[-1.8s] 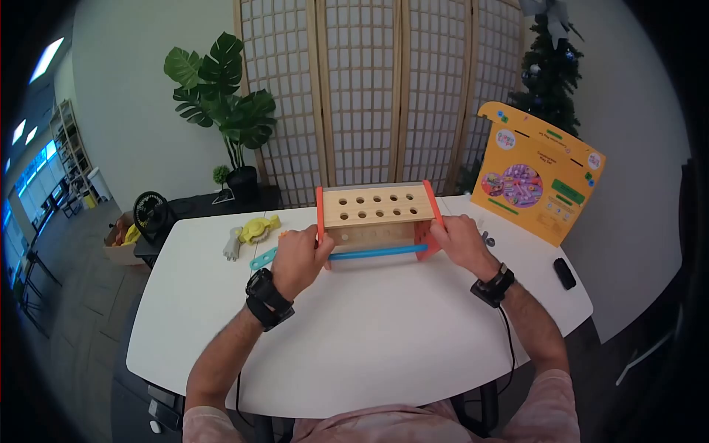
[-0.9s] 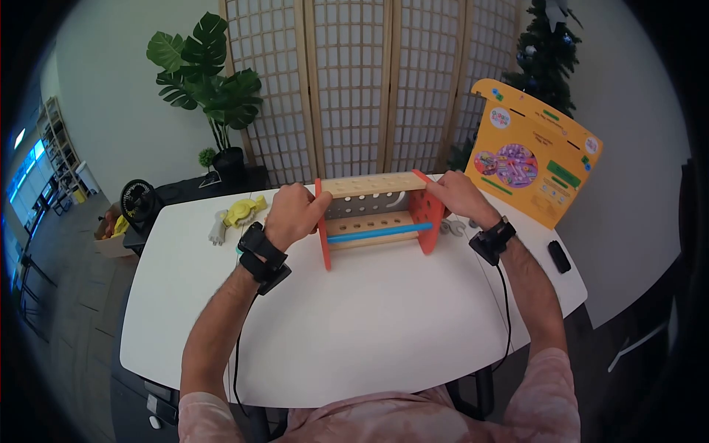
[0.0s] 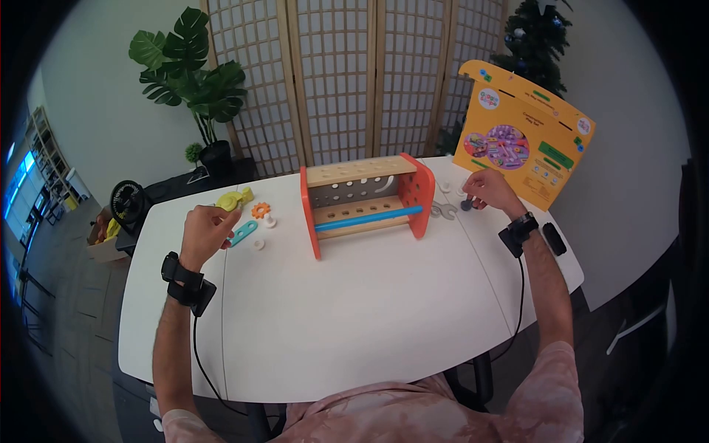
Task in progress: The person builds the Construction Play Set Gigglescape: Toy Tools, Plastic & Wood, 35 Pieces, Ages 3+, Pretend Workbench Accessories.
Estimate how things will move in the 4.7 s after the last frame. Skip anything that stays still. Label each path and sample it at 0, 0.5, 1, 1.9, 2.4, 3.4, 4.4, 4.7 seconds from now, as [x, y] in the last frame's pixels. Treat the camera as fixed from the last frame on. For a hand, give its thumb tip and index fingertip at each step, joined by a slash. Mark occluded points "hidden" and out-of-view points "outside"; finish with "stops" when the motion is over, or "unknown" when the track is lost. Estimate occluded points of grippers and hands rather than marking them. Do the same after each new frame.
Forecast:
grey toy wrench: [443, 209] [440, 209] [436, 210] [405, 206] [357, 253] [352, 279] [359, 271] [355, 260]
white toy nut: [260, 244] [260, 244] [260, 244] [299, 245] [317, 254] [325, 252] [340, 247] [338, 239]
left hand: [238, 210]/[233, 223] [241, 213]/[236, 224] [250, 236]/[245, 233] [286, 250]/[287, 246] [300, 266]/[299, 262] [295, 247]/[293, 239] [270, 216]/[263, 211] [284, 220]/[279, 212]
right hand: [465, 186]/[466, 190] [429, 199]/[427, 194] [430, 194]/[430, 180] [431, 217]/[441, 216] [387, 261]/[397, 255] [371, 287]/[355, 281] [373, 281]/[367, 278] [365, 268]/[360, 266]

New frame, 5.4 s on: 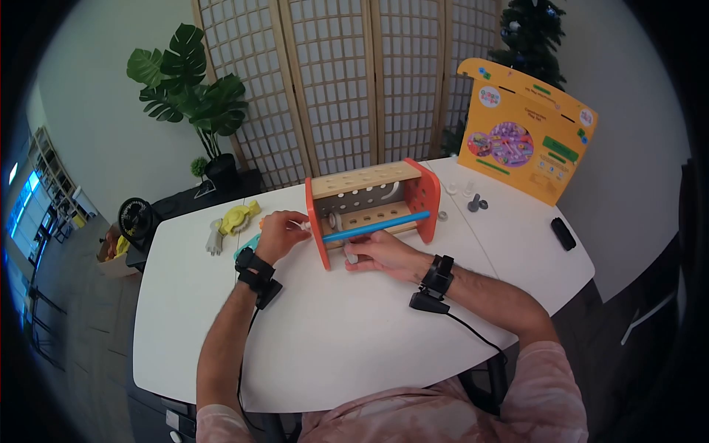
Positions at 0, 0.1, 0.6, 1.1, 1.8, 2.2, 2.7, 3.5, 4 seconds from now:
grey toy wrench: [345, 241] [343, 242] [336, 235] [334, 234] stops
left hand: [308, 232]/[307, 219] [308, 233]/[307, 219] [314, 229]/[312, 210] [310, 221]/[310, 210] [308, 217]/[310, 217] [308, 222]/[310, 219] [308, 224]/[307, 213] [306, 220]/[306, 212] [307, 217]/[310, 212]
right hand: [346, 245]/[343, 243] [346, 244]/[341, 241] [342, 242]/[337, 232] [340, 241]/[334, 230] [337, 242]/[331, 233] stops

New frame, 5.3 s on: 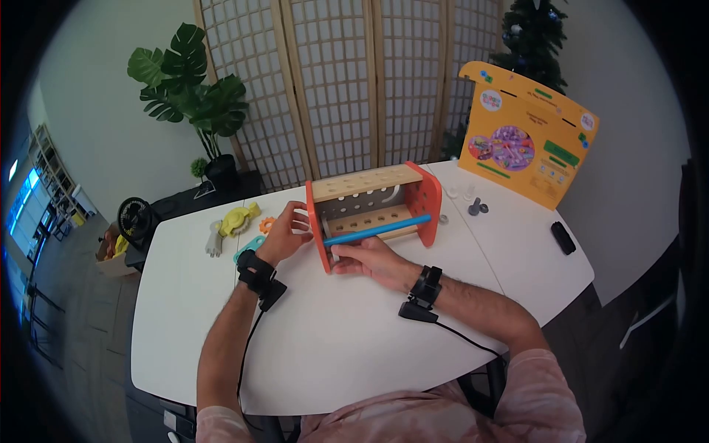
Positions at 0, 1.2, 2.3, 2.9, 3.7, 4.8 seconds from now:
wooden toy toolbox with red ends: [373, 210] [373, 210] [371, 212] [347, 217] stops
grey toy wrench: [330, 237] [329, 237] [360, 280] [371, 281] [350, 275] [329, 258]
dark grey toy nut: [484, 208] [484, 208] [484, 208] [484, 208] [484, 208] [500, 210]
left hand: [309, 224]/[309, 208] [311, 225]/[311, 221] [324, 228]/[315, 190] [299, 232]/[288, 194] [356, 298]/[362, 280] [330, 271]/[336, 265]
right hand: [335, 245]/[329, 242] [335, 244]/[329, 242] [382, 299]/[365, 288] [385, 300]/[373, 295] [383, 307]/[365, 293] [497, 216]/[495, 210]

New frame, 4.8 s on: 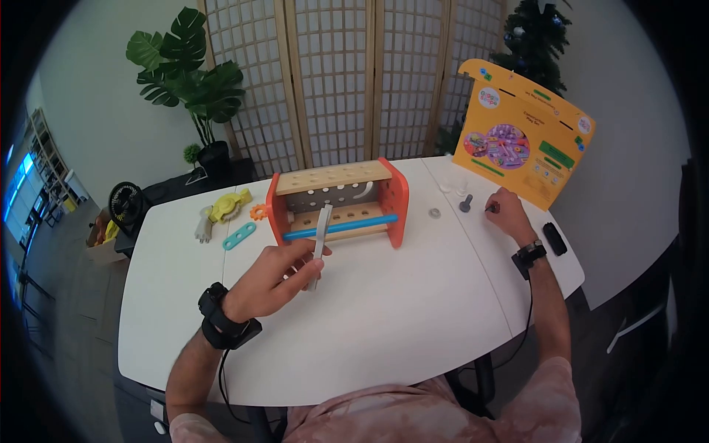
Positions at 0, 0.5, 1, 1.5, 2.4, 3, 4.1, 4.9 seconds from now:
grey toy wrench: [319, 246] [341, 266] [340, 270] [346, 271] [343, 262] [344, 241] [354, 234] [349, 220]
dark grey toy nut: [493, 207] [396, 214] [362, 233] [365, 238] [348, 225] [342, 209] [352, 204] [345, 195]
dark grey toy bolt: [465, 204] [465, 204] [465, 204] [465, 204] [465, 204] [456, 184] [345, 163] [344, 169]
left hand: [319, 259]/[326, 253] [330, 268]/[350, 268] [329, 273]/[350, 268] [338, 282]/[352, 271] [336, 270]/[346, 262] [341, 252]/[348, 236] [352, 240]/[361, 230] [345, 222]/[356, 218]
right hand: [490, 213]/[488, 207] [411, 220]/[407, 206] [380, 249]/[367, 232] [373, 252]/[368, 238] [463, 187]/[454, 182] [462, 188]/[458, 175] [337, 156]/[349, 149] [345, 164]/[346, 160]

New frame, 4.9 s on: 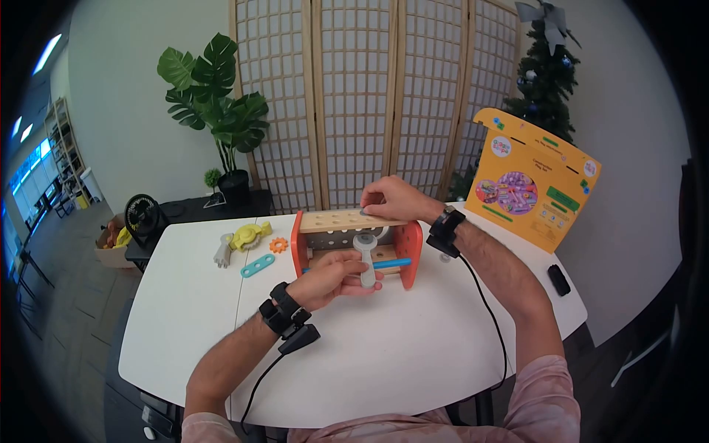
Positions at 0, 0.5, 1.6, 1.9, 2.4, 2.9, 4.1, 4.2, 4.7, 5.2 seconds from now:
grey toy wrench: [367, 260] [369, 255] [372, 245] stops
left hand: [364, 262]/[373, 259] [367, 254]/[373, 255] [369, 241]/[376, 244] [369, 237]/[376, 238] stops

